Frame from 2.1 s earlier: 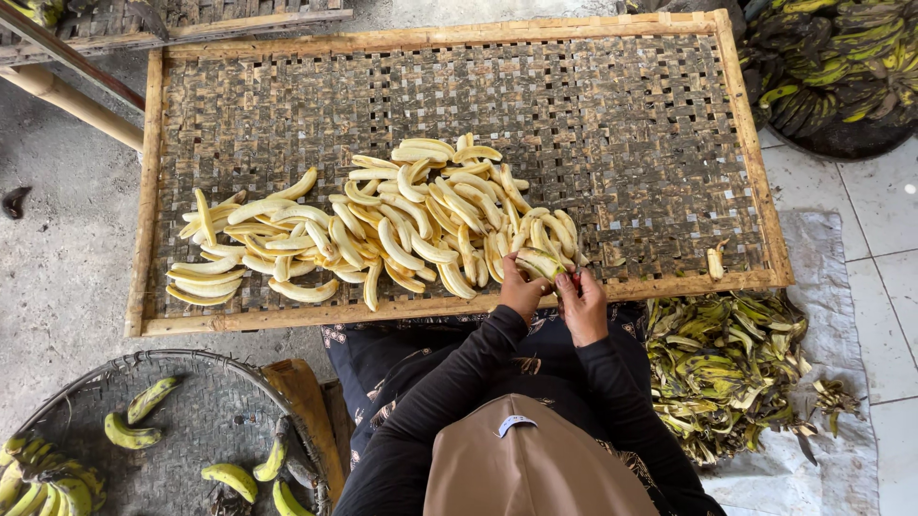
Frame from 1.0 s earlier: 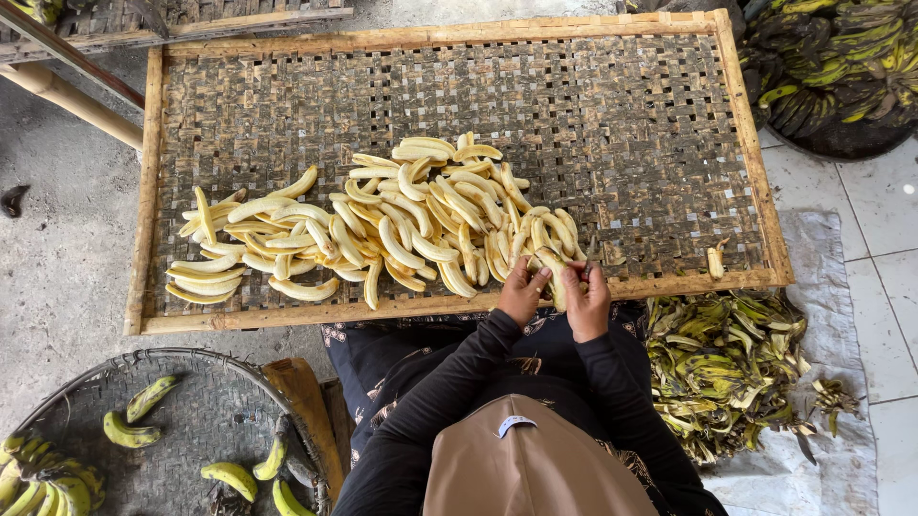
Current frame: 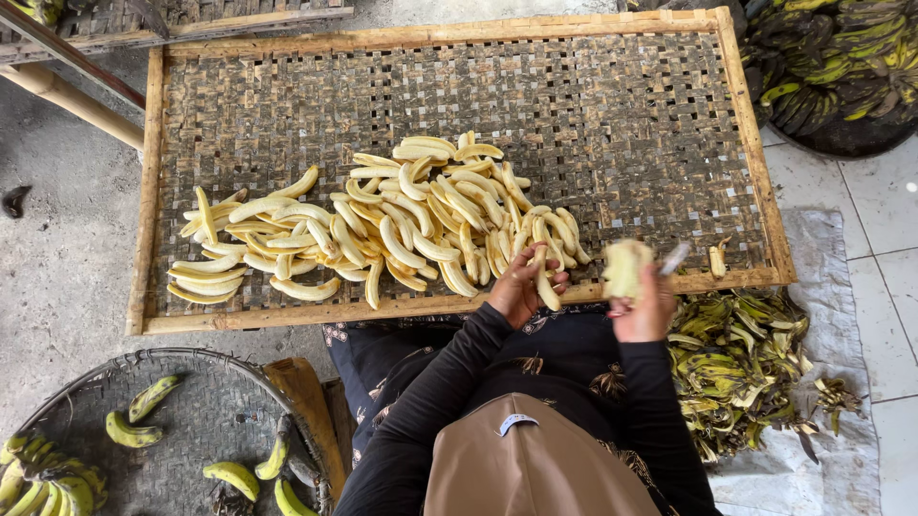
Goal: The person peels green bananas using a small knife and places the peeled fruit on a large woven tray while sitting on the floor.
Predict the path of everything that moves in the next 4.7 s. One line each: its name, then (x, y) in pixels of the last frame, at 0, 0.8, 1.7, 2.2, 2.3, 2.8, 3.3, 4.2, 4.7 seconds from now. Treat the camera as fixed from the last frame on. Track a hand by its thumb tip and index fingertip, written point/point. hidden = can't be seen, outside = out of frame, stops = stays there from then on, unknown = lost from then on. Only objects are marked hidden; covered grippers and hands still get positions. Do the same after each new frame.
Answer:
small knife: (673, 261) hidden hidden hidden hidden hidden hidden (668, 292) (687, 294)
single banana: (545, 280) (509, 257) (503, 259) (517, 268) (519, 271) (528, 277) (531, 279) (576, 229) (576, 229)
bunch of green bananas: (44, 479) (44, 479) (44, 479) (44, 479) (44, 479) (44, 479) (44, 479) (44, 479) (20, 468)
left hand: (537, 262)/(543, 244) (481, 234)/(503, 226) (488, 231)/(503, 232) (506, 242)/(524, 244) (511, 245)/(528, 248) (520, 255)/(537, 253) (522, 261)/(547, 254) (193, 372)/(172, 373) (61, 466)/outside
right hand: (651, 268)/(643, 265) (543, 296)/(539, 270) (533, 297)/(527, 272) (539, 283)/(536, 263) (541, 280)/(538, 260) (545, 272)/(545, 254) (564, 287)/(542, 258) (669, 291)/(686, 279) (709, 313)/(725, 304)

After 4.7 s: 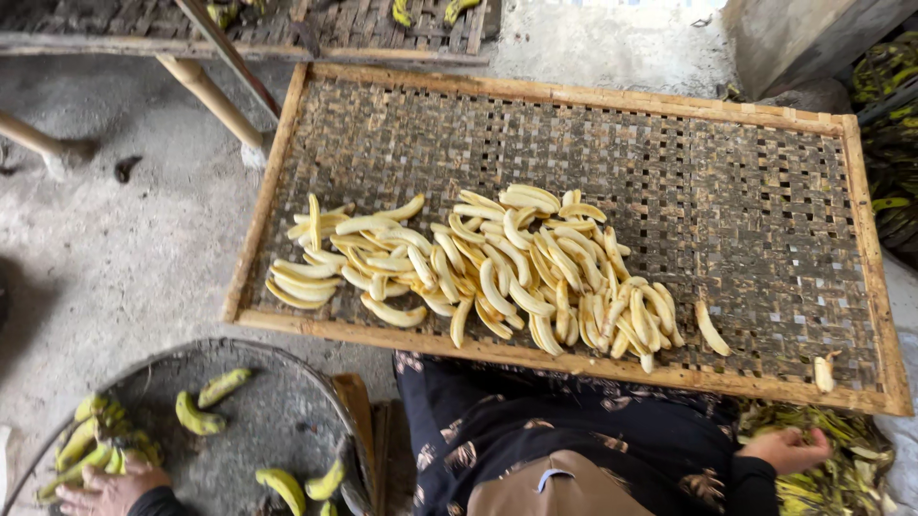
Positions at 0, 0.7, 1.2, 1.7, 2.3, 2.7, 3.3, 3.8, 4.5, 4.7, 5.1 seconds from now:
small knife: (784, 404) (822, 416) (822, 416) (761, 369) (695, 318) (710, 382) (722, 431) (738, 433) (706, 346) (656, 349) (628, 354)
bunch of green bananas: (103, 441) hidden hidden hidden (414, 236) (634, 225) (737, 305) stops
single banana: hidden hidden hidden hidden hidden hidden hidden (750, 373) (661, 364) (631, 349) (615, 342)
left hand: (128, 441)/(68, 462) (166, 366)/(129, 369) unknown
right hand: (805, 429)/(828, 425) (822, 423)/(849, 424) (822, 422)/(829, 424) (742, 342)/(768, 347) (685, 331)/(706, 321) (722, 384)/(730, 382) (721, 430)/(728, 427) (737, 435)/(743, 433) (692, 359)/(687, 346) (659, 358)/(662, 338) (637, 361)/(647, 334)

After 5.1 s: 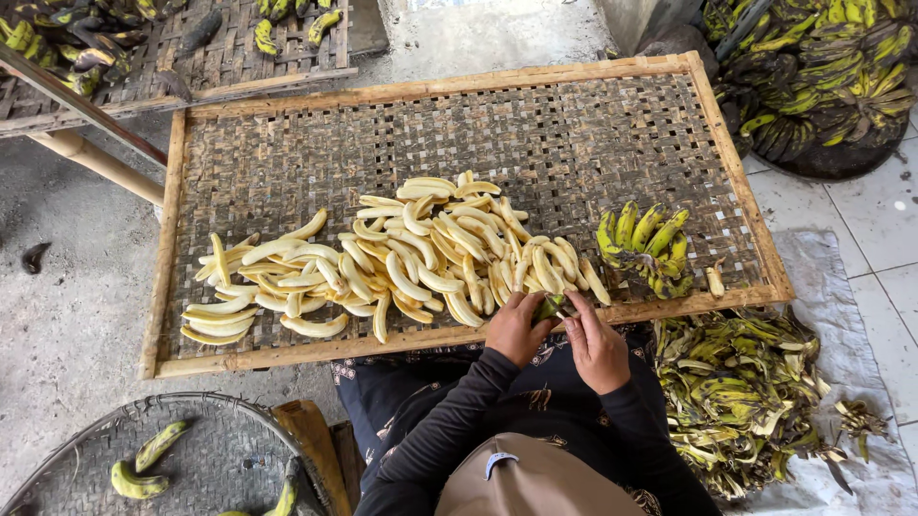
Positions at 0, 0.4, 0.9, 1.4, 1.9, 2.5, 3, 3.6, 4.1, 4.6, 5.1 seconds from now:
small knife: (559, 312) (561, 304) (629, 291) hidden hidden (581, 309) (665, 305) (612, 312) (570, 317) hidden hidden
single banana: (548, 305) (553, 307) (541, 303) (504, 302) (536, 309) (549, 329) (555, 326) (559, 330) (546, 335) (508, 285) (488, 273)
left hand: (554, 320)/(541, 294) (550, 327)/(543, 299) (547, 316)/(547, 286) (475, 277)/(502, 269) (516, 303)/(548, 297) (539, 308)/(548, 299) (551, 310)/(551, 285) (538, 302)/(555, 294) (543, 307)/(563, 306) (489, 258)/(506, 248) (466, 249)/(479, 237)
right hand: (569, 317)/(572, 289) (567, 311)/(574, 298) (633, 310)/(623, 313) (816, 367)/(798, 355) (543, 328)/(554, 317) (562, 322)/(563, 324) (642, 315)/(634, 316) (583, 338)/(588, 319) (581, 318)/(583, 313) (793, 364)/(838, 382) (792, 360)/(807, 357)

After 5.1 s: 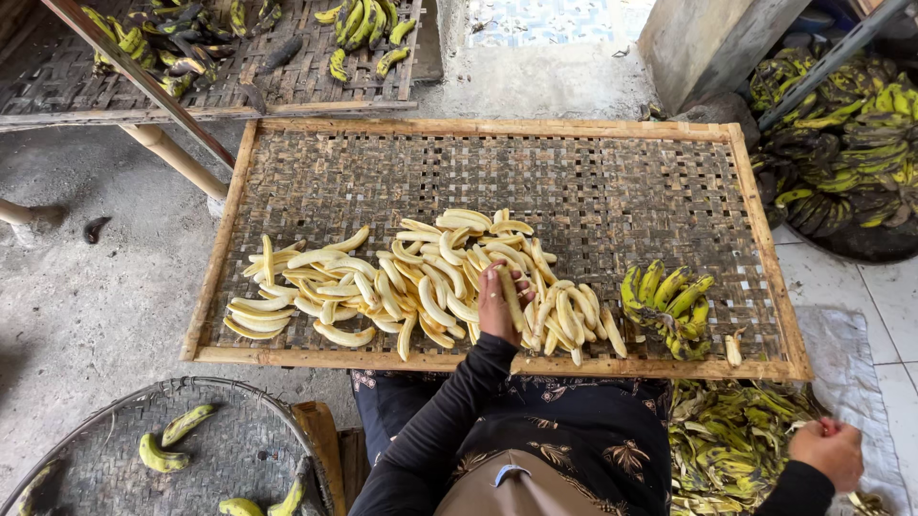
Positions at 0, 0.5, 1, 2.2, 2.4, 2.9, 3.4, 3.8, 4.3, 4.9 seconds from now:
small knife: hidden hidden hidden hidden hidden hidden (650, 334) (610, 279) (651, 283) hidden
single banana: (511, 298) (506, 294) (498, 294) (523, 315) (530, 323) (534, 329) (582, 227) stops
left hand: (491, 271)/(505, 262) (483, 274)/(492, 264) (477, 273)/(489, 267) (516, 294)/(530, 295) (524, 301)/(539, 302) (524, 318)/(545, 316) (541, 216)/(547, 221) (508, 308)/(516, 305) (506, 317)/(513, 315) (511, 320)/(517, 319)
right hand: (810, 423)/(826, 422) (710, 362)/(709, 346) (531, 347)/(527, 317) (545, 327)/(544, 304) (552, 323)/(553, 304) (567, 338)/(552, 306) (640, 349)/(660, 334) (611, 313)/(628, 287) (648, 291)/(657, 299) (615, 288)/(623, 274)

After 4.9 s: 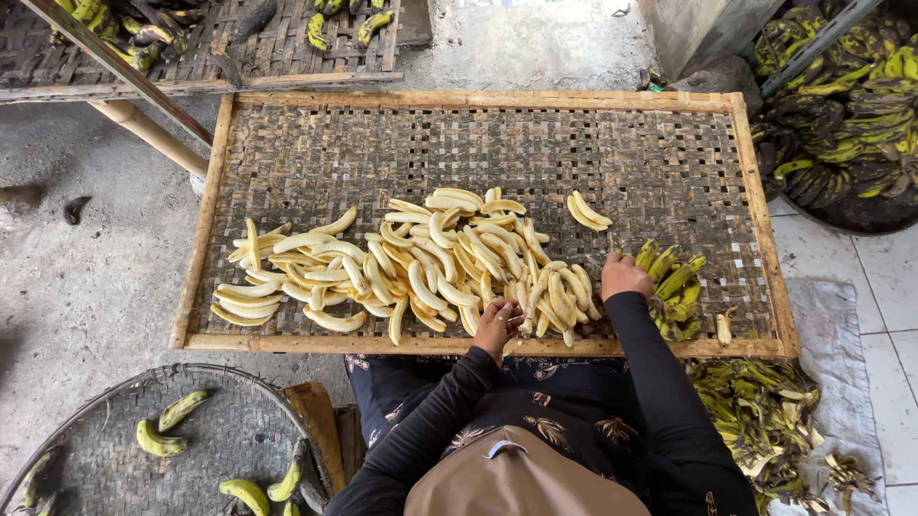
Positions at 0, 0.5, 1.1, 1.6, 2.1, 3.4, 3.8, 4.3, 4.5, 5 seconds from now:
small knife: hidden hidden hidden hidden hidden hidden hidden (568, 286) (578, 292) (708, 310)
single banana: hidden (661, 276) (551, 297) (530, 286) (533, 286) (513, 297) (535, 296) (528, 308) (544, 313) (528, 312)
left hand: (507, 305)/(514, 303) (514, 309)/(520, 309) (554, 297)/(555, 293) (532, 299)/(520, 274) (533, 296)/(523, 277) (489, 285)/(507, 271) (514, 289)/(534, 284) (523, 290)/(525, 281) (540, 296)/(542, 285) (523, 282)/(537, 275)
right hand: (615, 270)/(623, 257) (667, 278)/(658, 286) (570, 318)/(571, 304) (545, 298)/(548, 271) (539, 288)/(544, 276) (817, 405)/(845, 409) (544, 308)/(552, 294) (543, 299)/(543, 296) (559, 304)/(557, 299) (679, 319)/(676, 318)

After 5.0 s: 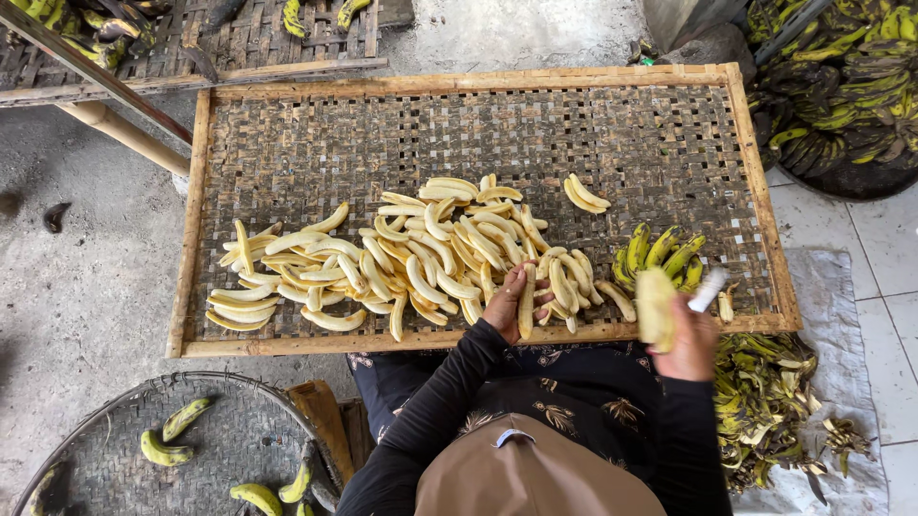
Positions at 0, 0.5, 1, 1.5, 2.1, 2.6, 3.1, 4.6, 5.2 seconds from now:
bunch of green bananas: (660, 262) (660, 262) (660, 262) (660, 262) (660, 262) (660, 262) (660, 262) (653, 270) (678, 274)
single banana: (526, 301) (523, 287) (520, 287) (520, 287) (535, 298) (539, 303) (579, 208) (570, 211) (570, 211)
single banana: hidden hidden hidden hidden hidden hidden hidden (650, 266) (616, 238)
left hand: (520, 271)/(534, 263) (502, 256)/(518, 250) (494, 255)/(504, 246) (494, 255)/(507, 248) (517, 266)/(534, 264) (529, 271)/(549, 270) (529, 176)/(537, 181) (491, 291)/(497, 287) (551, 269)/(564, 266)
right hand: (678, 301)/(675, 300) (678, 320)/(685, 301) (544, 329)/(539, 301) (544, 322)/(541, 297) (547, 304)/(546, 281) (561, 297)/(555, 274) (664, 273)/(676, 263) (642, 274)/(663, 273) (628, 246)/(635, 235)

